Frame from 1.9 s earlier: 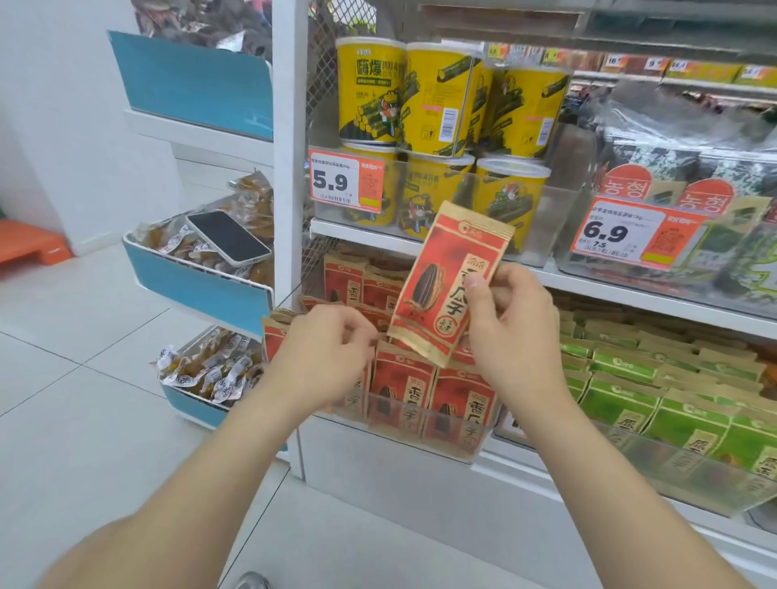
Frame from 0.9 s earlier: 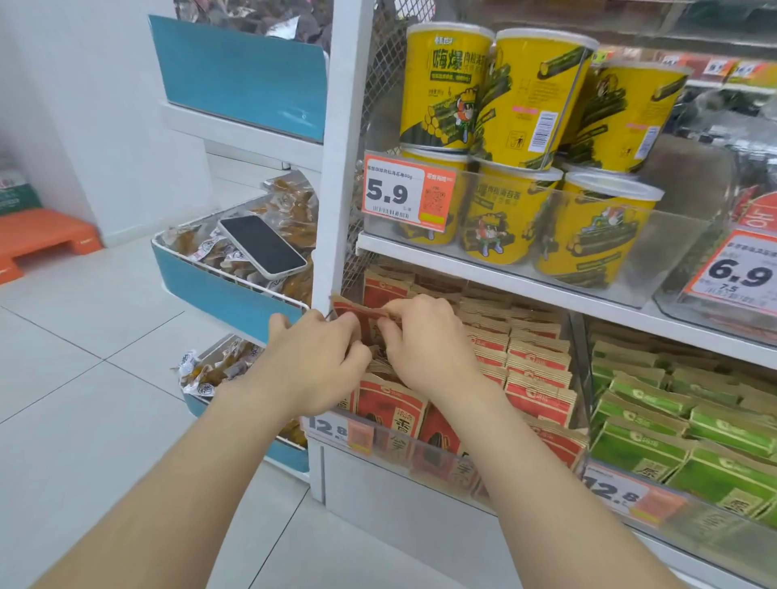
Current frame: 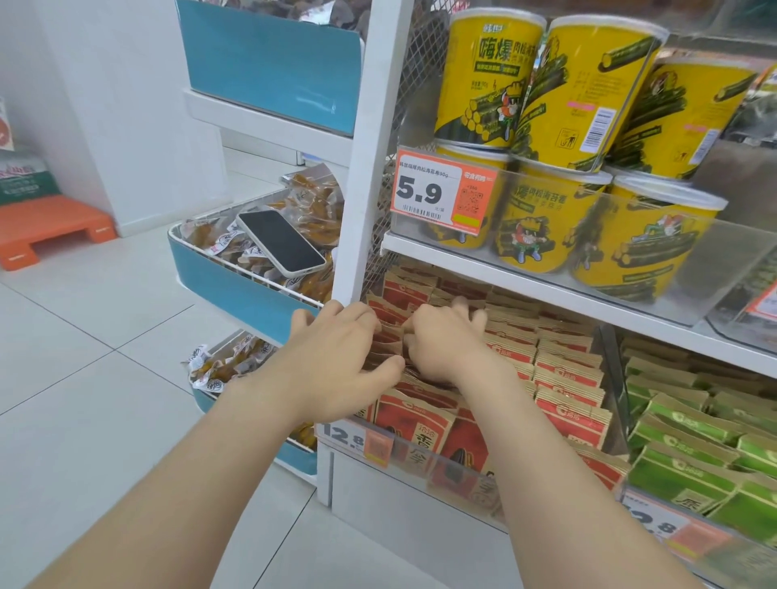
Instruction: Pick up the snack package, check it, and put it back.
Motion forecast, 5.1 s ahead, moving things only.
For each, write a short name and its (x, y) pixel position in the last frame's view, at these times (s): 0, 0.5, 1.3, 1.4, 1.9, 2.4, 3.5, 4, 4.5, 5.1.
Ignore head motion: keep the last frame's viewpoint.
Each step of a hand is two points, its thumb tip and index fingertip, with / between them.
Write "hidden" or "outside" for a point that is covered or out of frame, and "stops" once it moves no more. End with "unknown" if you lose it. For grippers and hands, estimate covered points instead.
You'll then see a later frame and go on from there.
red sunflower seed packet: hidden (393, 304) (565, 327) (559, 378) (535, 522) (534, 466) (542, 417) (603, 334) (600, 340) (567, 347)
left hand: (402, 350)/(378, 345) (399, 347)/(382, 355) (447, 319)/(459, 321) (496, 331)/(505, 330) (547, 391)/(563, 389) (515, 329)/(525, 361) (517, 324)/(536, 349) (580, 358)/(562, 412) (572, 349)/(583, 398) (575, 369)/(572, 332)
right hand: (417, 339)/(412, 340) (431, 318)/(413, 313) (641, 277)/(656, 257) (625, 303)/(675, 262) (561, 371)/(549, 371) (525, 406)/(534, 389) (547, 430)/(562, 415) (612, 343)/(579, 406) (609, 372)/(583, 405) (543, 430)/(560, 442)

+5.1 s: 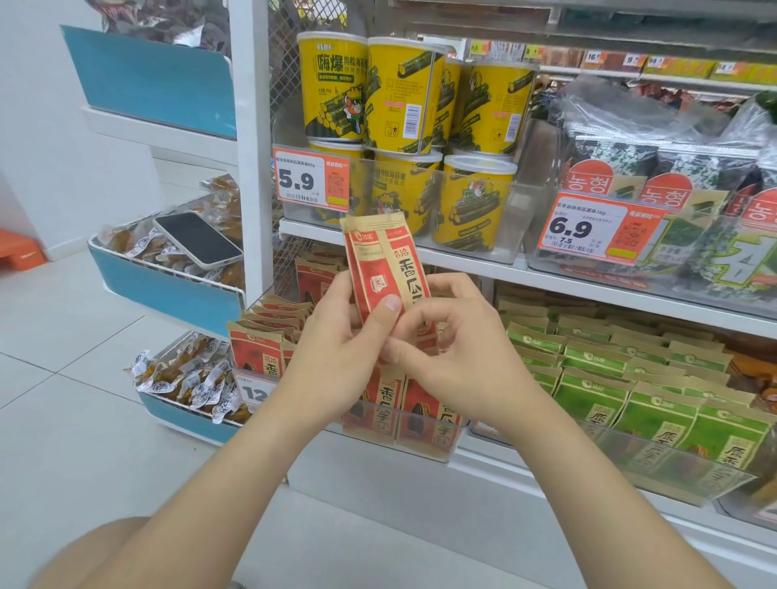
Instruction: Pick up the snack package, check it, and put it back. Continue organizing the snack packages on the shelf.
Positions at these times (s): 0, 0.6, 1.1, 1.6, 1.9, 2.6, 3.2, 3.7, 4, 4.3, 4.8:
red sunflower seed packet: (388, 282) (433, 302) (403, 351) (404, 370) (408, 374) (402, 373) (405, 373) (391, 347) (399, 331) (376, 301) (388, 291)
left hand: (394, 297)/(396, 272) (429, 358)/(420, 284) (394, 301)/(380, 294) (405, 321)/(384, 320) (401, 324)/(389, 339) (380, 313)/(376, 339) (386, 304)/(385, 334) (381, 291)/(381, 309) (397, 313)/(378, 346) (365, 295)/(362, 325) (378, 301)/(367, 314)
right hand: (377, 344)/(389, 350) (445, 277)/(458, 259) (429, 306)/(433, 321) (419, 317)/(426, 336) (415, 317)/(425, 340) (416, 297)/(404, 326) (425, 303)/(408, 328) (410, 308)/(395, 325) (417, 299)/(402, 311) (382, 339)/(376, 323) (395, 320)/(388, 302)

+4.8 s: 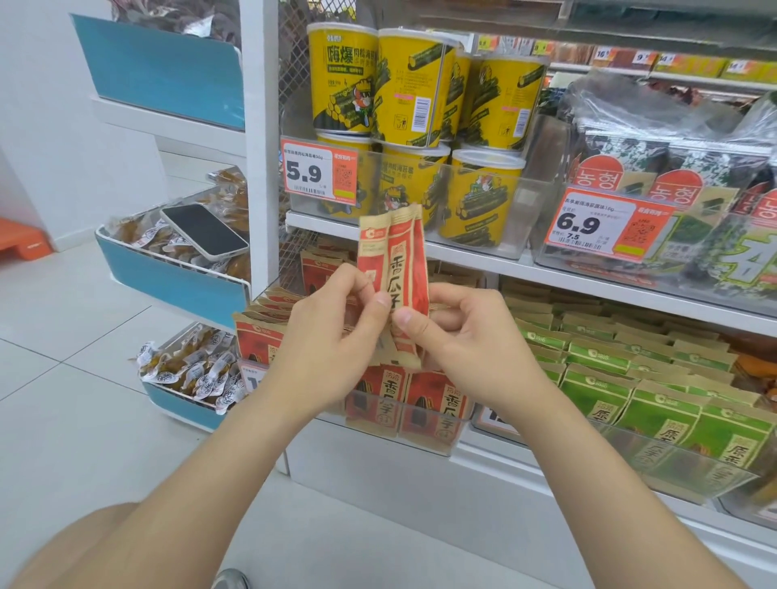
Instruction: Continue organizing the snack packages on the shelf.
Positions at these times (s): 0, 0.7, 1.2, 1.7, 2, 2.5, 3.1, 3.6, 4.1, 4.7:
red sunflower seed packet: (395, 284) (419, 264) (394, 289) (403, 343) (402, 347) (372, 317) (419, 262) (393, 259) (419, 295) (384, 329)
left hand: (385, 293)/(374, 306) (372, 308)/(383, 291) (403, 297)/(376, 288) (403, 293)/(402, 320) (398, 294)/(407, 328) (354, 270)/(375, 291) (402, 315)/(409, 348) (392, 299)/(372, 307) (379, 309)/(409, 292) (362, 277)/(394, 284)
right hand: (402, 313)/(394, 295) (424, 308)/(421, 283) (397, 351)/(408, 317) (424, 301)/(427, 319) (422, 305)/(427, 326) (376, 345)/(398, 331) (411, 307)/(416, 341) (385, 323)/(390, 342) (384, 343)/(444, 248) (397, 309)/(395, 288)

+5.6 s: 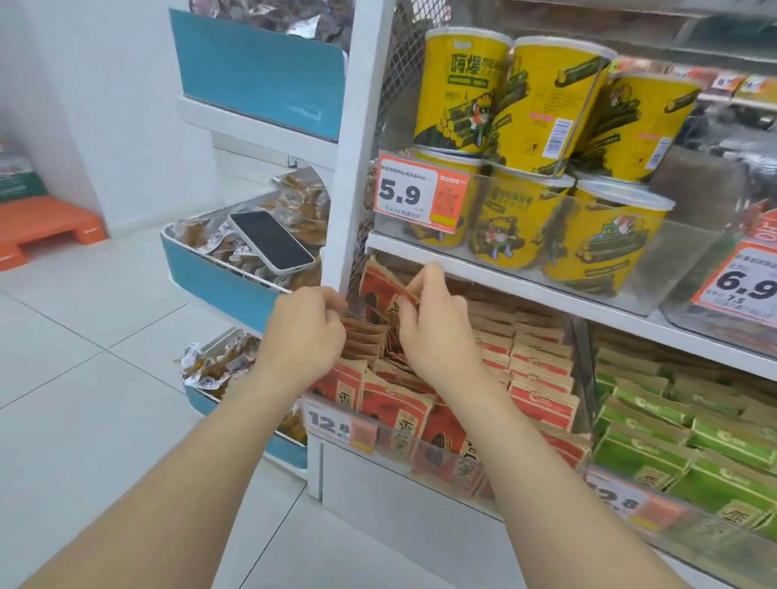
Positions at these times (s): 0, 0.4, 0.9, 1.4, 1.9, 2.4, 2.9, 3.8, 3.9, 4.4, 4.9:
red sunflower seed packet: (386, 295) (368, 312) hidden hidden hidden hidden hidden hidden hidden hidden hidden
red sunflower seed packet: hidden hidden hidden (374, 289) (416, 300) (518, 346) (517, 406) (514, 413) (511, 409) (504, 372) (536, 329)
left hand: (318, 312)/(344, 306) (331, 307)/(348, 298) (354, 312)/(373, 303) (360, 315)/(358, 330) (362, 317)/(349, 350) (466, 289)/(486, 301) (521, 311)/(499, 334) (516, 320)/(525, 358) (509, 315)/(521, 354) (478, 303)/(493, 335) (518, 330)/(501, 365)
right hand: (408, 297)/(413, 296) (394, 310)/(384, 313) (389, 291)/(397, 308) (405, 302)/(399, 302) (449, 291)/(433, 284) (567, 289)/(610, 258) (568, 339)/(550, 329) (536, 341)/(529, 349) (520, 355)/(521, 365) (513, 375)/(524, 386) (530, 352)/(523, 388)

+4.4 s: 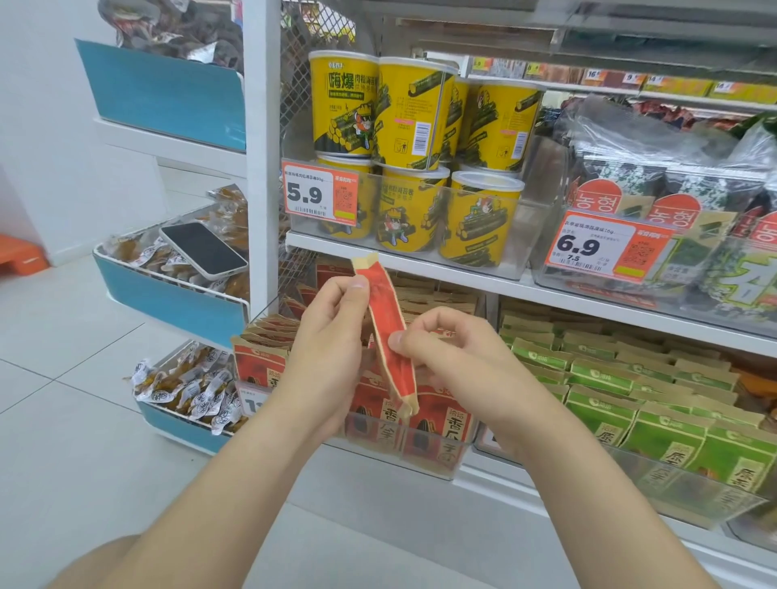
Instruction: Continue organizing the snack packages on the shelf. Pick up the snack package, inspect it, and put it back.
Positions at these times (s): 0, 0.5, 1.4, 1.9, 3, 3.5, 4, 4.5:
red sunflower seed packet: (387, 334) (406, 295) (411, 293) (409, 293) (396, 368) (409, 381) (398, 377) (390, 361)
left hand: (362, 280)/(380, 306) (390, 297)/(384, 328) (394, 326)/(389, 346) (391, 337)/(399, 355) (367, 300)/(367, 281) (422, 329)/(395, 323) (383, 315)/(383, 336) (368, 301)/(372, 319)
right hand: (388, 333)/(405, 344) (398, 313)/(402, 345) (413, 306)/(415, 339) (410, 307)/(402, 343) (415, 323)/(403, 310) (437, 322)/(444, 359) (417, 311)/(444, 358) (378, 375)/(391, 387)

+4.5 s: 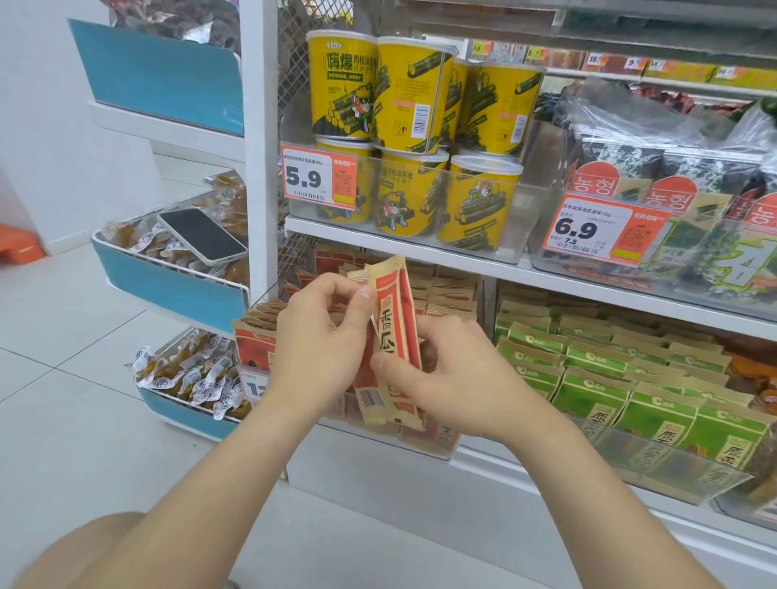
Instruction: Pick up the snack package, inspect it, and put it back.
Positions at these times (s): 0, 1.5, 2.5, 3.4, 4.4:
red sunflower seed packet: (390, 342) (405, 286) (400, 276) (405, 282) (402, 366)
left hand: (367, 283)/(372, 301) (400, 341)/(374, 329) (410, 325)/(392, 349) (394, 338)/(400, 347) (406, 303)/(412, 327)
right hand: (378, 355)/(391, 367) (415, 324)/(419, 276) (408, 315)/(416, 264) (413, 317)/(420, 279) (420, 311)/(432, 345)

